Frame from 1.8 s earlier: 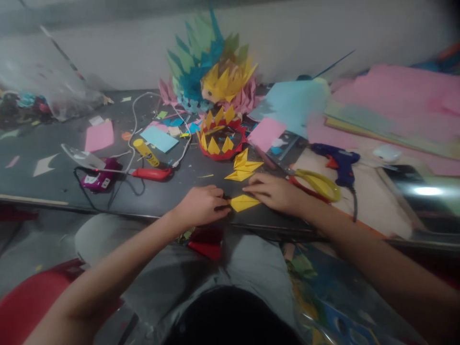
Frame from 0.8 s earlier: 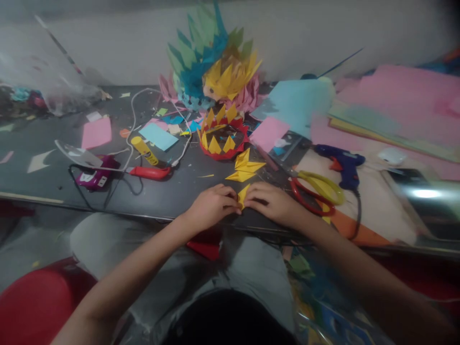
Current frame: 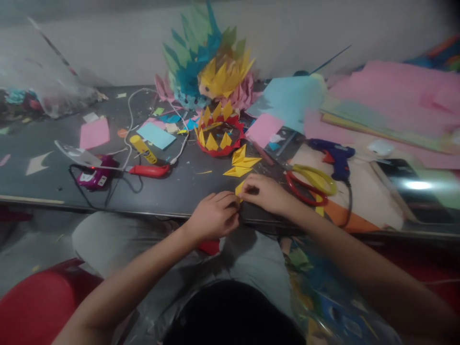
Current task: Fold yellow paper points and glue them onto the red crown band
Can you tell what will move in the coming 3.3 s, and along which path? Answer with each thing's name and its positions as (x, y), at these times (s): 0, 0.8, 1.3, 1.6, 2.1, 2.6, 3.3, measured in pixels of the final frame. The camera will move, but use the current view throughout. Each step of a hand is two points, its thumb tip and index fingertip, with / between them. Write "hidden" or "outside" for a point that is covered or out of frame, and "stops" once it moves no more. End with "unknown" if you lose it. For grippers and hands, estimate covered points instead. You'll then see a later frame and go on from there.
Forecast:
red paper crown with yellow points: (219, 131) (219, 131) (219, 131) (218, 131) (224, 137) (212, 177) (209, 182)
left hand: (236, 214)/(239, 210) (245, 219)/(246, 201) (253, 223)/(248, 195) (251, 201)/(245, 176) (201, 169)/(216, 172) (188, 180)/(194, 176) (181, 178)/(192, 174)
right hand: (240, 194)/(244, 197) (246, 190)/(244, 193) (245, 177)/(240, 173) (230, 150)/(223, 135) (235, 155)/(225, 158) (243, 192)/(231, 191) (346, 164)/(350, 172)

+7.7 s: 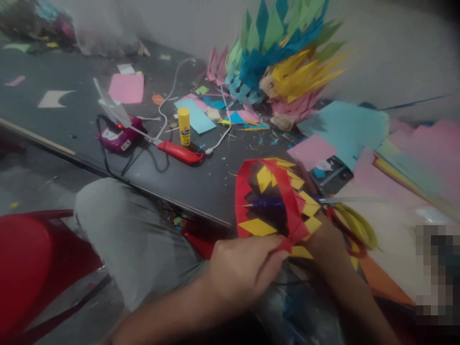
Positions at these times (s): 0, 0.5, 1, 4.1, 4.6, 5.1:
dark blue hot glue gun: (291, 204) (305, 205) (320, 206) hidden hidden (389, 189)
left hand: (285, 257)/(282, 245) (283, 257)/(282, 244) (283, 258)/(283, 243) (274, 247)/(274, 235) (274, 248)/(273, 234) (269, 247)/(269, 237)

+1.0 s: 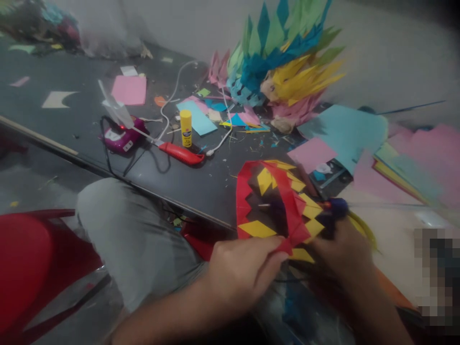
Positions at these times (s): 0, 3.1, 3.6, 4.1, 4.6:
dark blue hot glue gun: (320, 208) hidden hidden (388, 192) (381, 205)
left hand: (282, 259)/(283, 244) (274, 247)/(274, 236) (274, 249)/(273, 235) (269, 248)/(269, 238) (259, 245)/(259, 237)

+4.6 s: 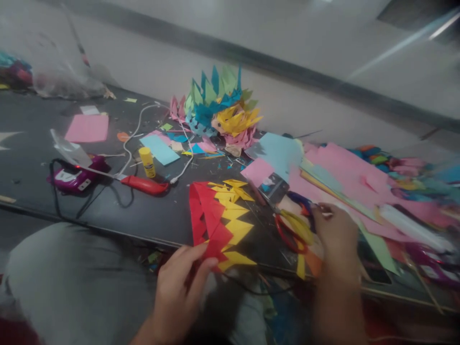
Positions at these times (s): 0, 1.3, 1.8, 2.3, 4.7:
left hand: (211, 259)/(211, 251) (223, 263)/(225, 258) (226, 263)/(225, 258) (228, 269)/(228, 259) (233, 271)/(232, 259)
right hand: (308, 204)/(309, 205) (244, 194)/(244, 195) unknown

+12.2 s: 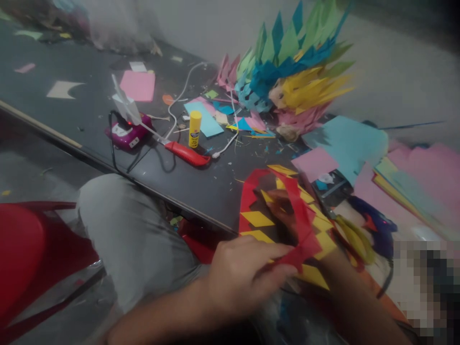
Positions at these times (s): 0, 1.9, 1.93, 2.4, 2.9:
folded yellow paper point: (267, 197) hidden hidden (250, 199) (249, 198)
left hand: (298, 269)/(293, 253) (280, 248)/(280, 236) (272, 232)/(273, 224) (237, 192)/(244, 192) (236, 191)/(245, 193)

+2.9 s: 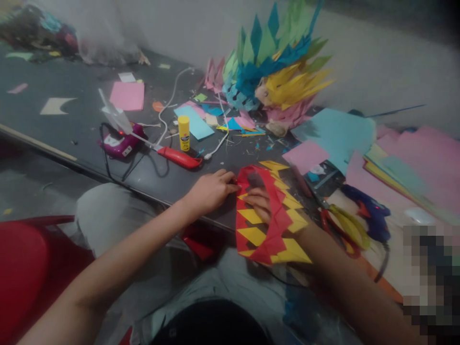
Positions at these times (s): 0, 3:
folded yellow paper point: (244, 196) (243, 212)
left hand: (229, 190)/(239, 192) (228, 221)/(237, 208)
right hand: (254, 209)/(242, 202) (249, 219)/(245, 218)

